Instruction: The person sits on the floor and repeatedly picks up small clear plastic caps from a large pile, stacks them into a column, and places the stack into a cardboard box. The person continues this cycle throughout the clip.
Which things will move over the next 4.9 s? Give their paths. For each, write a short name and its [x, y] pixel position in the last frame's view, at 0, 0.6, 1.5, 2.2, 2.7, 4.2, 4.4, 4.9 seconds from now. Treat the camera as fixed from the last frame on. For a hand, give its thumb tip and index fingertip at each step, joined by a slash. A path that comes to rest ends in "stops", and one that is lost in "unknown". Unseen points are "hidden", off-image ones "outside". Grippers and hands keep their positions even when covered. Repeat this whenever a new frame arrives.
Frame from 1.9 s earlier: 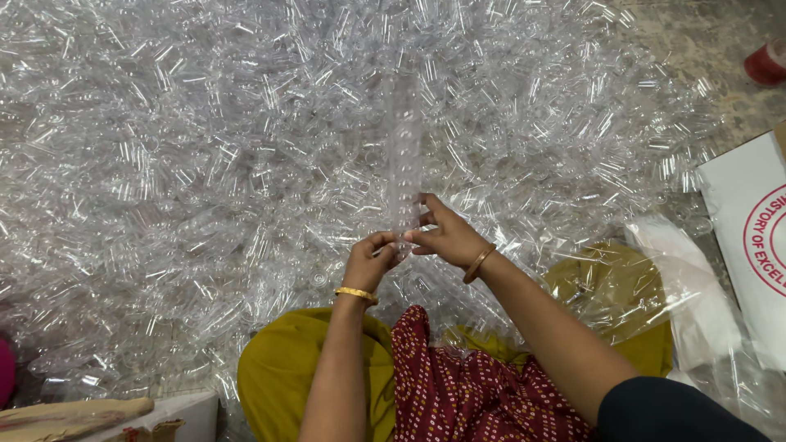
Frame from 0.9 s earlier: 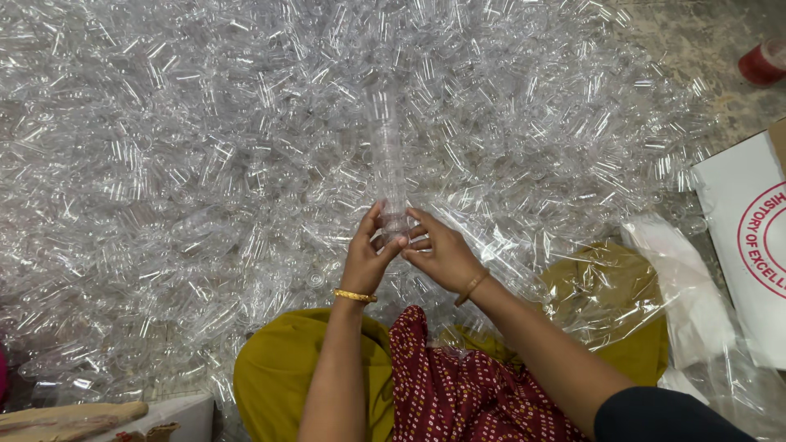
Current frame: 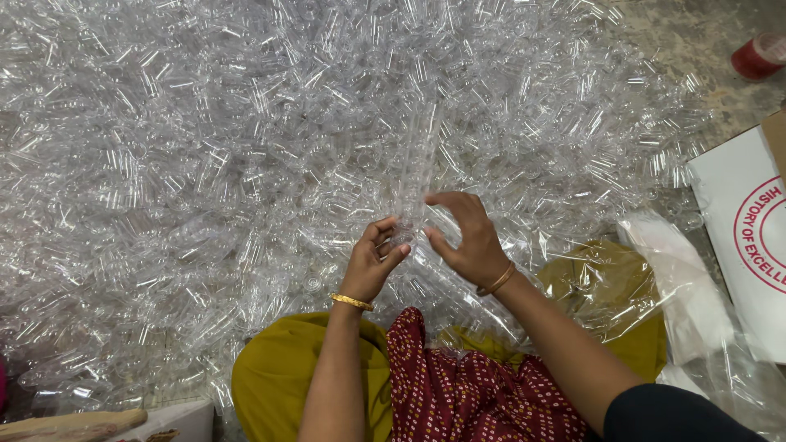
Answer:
stack of clear plastic caps: [416, 172] [426, 182] [480, 168] [698, 273] [597, 270] hidden hidden hidden
stack of clear plastic caps: hidden hidden hidden hidden hidden hidden [376, 224] [356, 237]
clear plastic bag of cap stacks: [531, 273] [531, 273] [531, 273] [541, 275] [541, 270] [498, 239] stops
left hand: [407, 248]/[396, 221] [413, 256]/[404, 225] [463, 247]/[452, 220] [577, 260]/[614, 248] [660, 316]/[688, 282] [355, 226]/[343, 233] [377, 231]/[365, 219] [351, 224]/[345, 218]
right hand: [428, 231]/[429, 200] [449, 195]/[453, 165] [487, 267]/[494, 222] [752, 336]/[751, 288] [649, 323]/[652, 291] [416, 279]/[410, 226] [421, 216]/[414, 179] [379, 221]/[360, 200]

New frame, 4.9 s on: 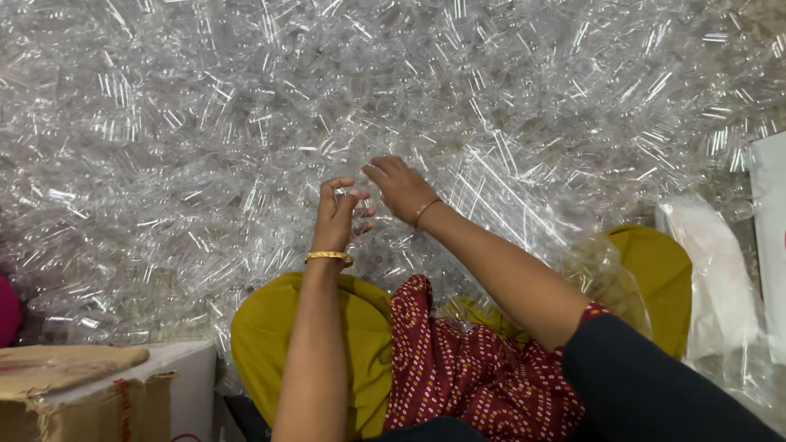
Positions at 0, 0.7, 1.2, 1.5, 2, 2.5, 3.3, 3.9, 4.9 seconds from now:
stack of clear plastic caps: [360, 206] [394, 207] [367, 208] [333, 205] [387, 190] [348, 185] [377, 172] [394, 155] [407, 148]
left hand: [356, 193]/[350, 184] [399, 207]/[383, 168] [350, 176]/[380, 168] [309, 174]/[335, 167] [371, 183]/[372, 168] [335, 174]/[333, 159] [383, 202]/[363, 156] [380, 202]/[365, 165] [376, 206]/[363, 169]
right hand: [387, 189]/[368, 166] [398, 179]/[393, 178] [403, 219]/[391, 199] [398, 221]/[390, 202] [400, 160]/[405, 137] [363, 150]/[367, 123] [448, 148]/[449, 139] [431, 114]/[421, 115] [443, 114]/[445, 76]

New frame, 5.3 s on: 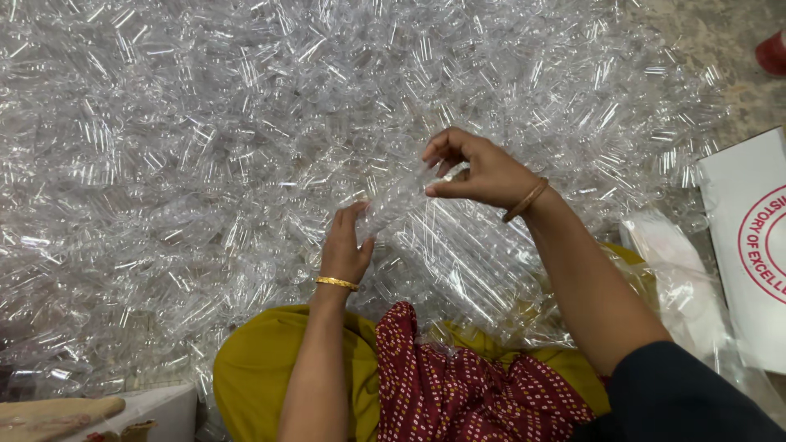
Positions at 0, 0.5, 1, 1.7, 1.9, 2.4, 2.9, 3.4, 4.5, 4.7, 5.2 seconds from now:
stack of clear plastic caps: [400, 196] [422, 209] [433, 202] [456, 192] [446, 192] [452, 186] [442, 166] [454, 169] [498, 196] [499, 194] [493, 157]
left hand: [371, 240]/[362, 204] [386, 248]/[382, 212] [387, 251]/[384, 214] [419, 244]/[418, 208] [409, 243]/[410, 206] [431, 256]/[417, 216] [439, 256]/[423, 222] [450, 260]/[432, 219] [462, 274]/[442, 231] [458, 274]/[442, 233] [480, 260]/[470, 216]
right hand: [430, 190]/[428, 159] [463, 196]/[462, 169] [586, 149]/[579, 136] [520, 182]/[506, 166] [528, 174]/[516, 154] [530, 176]/[530, 139] [465, 279]/[458, 244] [475, 274]/[471, 251] [510, 243]/[521, 206] [522, 232]/[544, 193] [507, 261]/[500, 214]

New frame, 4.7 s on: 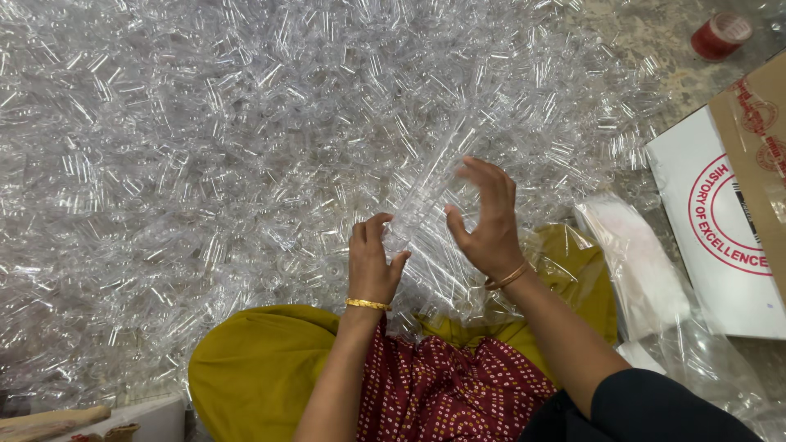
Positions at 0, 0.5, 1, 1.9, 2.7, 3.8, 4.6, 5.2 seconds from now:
stack of clear plastic caps: [431, 176] [421, 144] [430, 144] [612, 306] [558, 244] [543, 231] hidden hidden
clear plastic bag of cap stacks: [479, 264] [479, 264] [479, 264] [474, 255] [551, 274] [540, 272] [541, 272] [596, 280]
left hand: [409, 254]/[388, 217] [422, 237]/[411, 199] [416, 204]/[418, 176] [540, 240]/[561, 219] [770, 353]/outside [761, 365]/outside [766, 373]/outside [601, 340]/[601, 331]
right hand: [451, 205]/[462, 169] [441, 233]/[435, 194] [440, 251]/[442, 218] [664, 351]/[674, 314] [607, 295]/[618, 262] [608, 271]/[605, 243] [670, 339]/[675, 305] [746, 243]/[713, 234]

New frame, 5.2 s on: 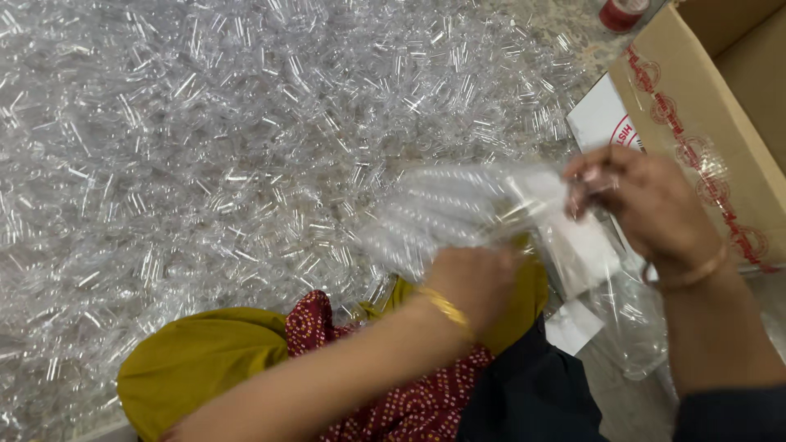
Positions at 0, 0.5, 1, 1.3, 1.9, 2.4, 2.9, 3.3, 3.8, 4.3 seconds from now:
clear plastic bag of cap stacks: [461, 219] [422, 147] [485, 149] outside [483, 314] [760, 183] [781, 354] [784, 359] outside outside
left hand: [500, 283]/[501, 275] [311, 146]/[285, 106] unknown
right hand: [597, 173]/[574, 170] [601, 16]/[579, 11] outside [779, 253]/[782, 193] [544, 312]/[534, 313] [608, 289]/[626, 296] [736, 391]/[704, 387] [736, 401]/[702, 401] [567, 238]/[584, 225] [523, 165]/[538, 145]

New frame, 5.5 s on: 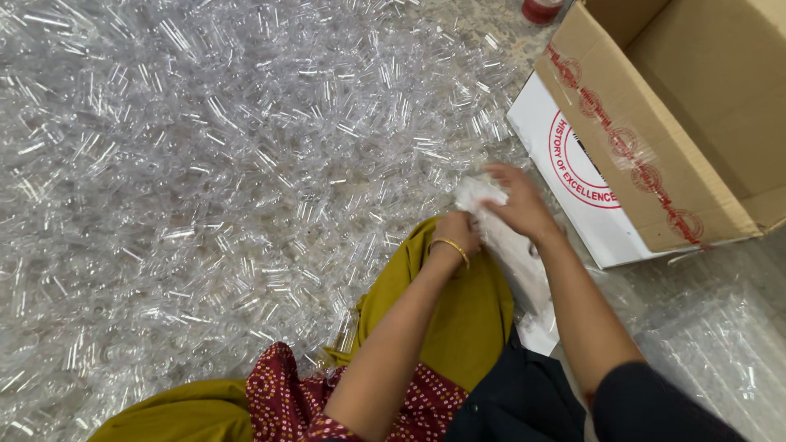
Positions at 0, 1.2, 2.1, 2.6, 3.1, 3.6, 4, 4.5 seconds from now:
empty clear plastic bag: [491, 215] [336, 180] [234, 305] [200, 304] [193, 292] [180, 289] [190, 291] [212, 246]
left hand: [473, 224]/[473, 222] [115, 159]/[139, 175] [119, 341]/[124, 330] [16, 375]/[15, 353] [82, 342]/[48, 350] [182, 314]/[168, 320] [183, 316]/[178, 304] [327, 309]/[337, 273]
right hand: [482, 210]/[484, 176] [481, 206]/[482, 191] [325, 249]/[323, 240] [340, 244]/[346, 256] [317, 268]/[318, 264] [287, 276]/[290, 276] [282, 293]/[292, 289] [257, 274]/[240, 255]

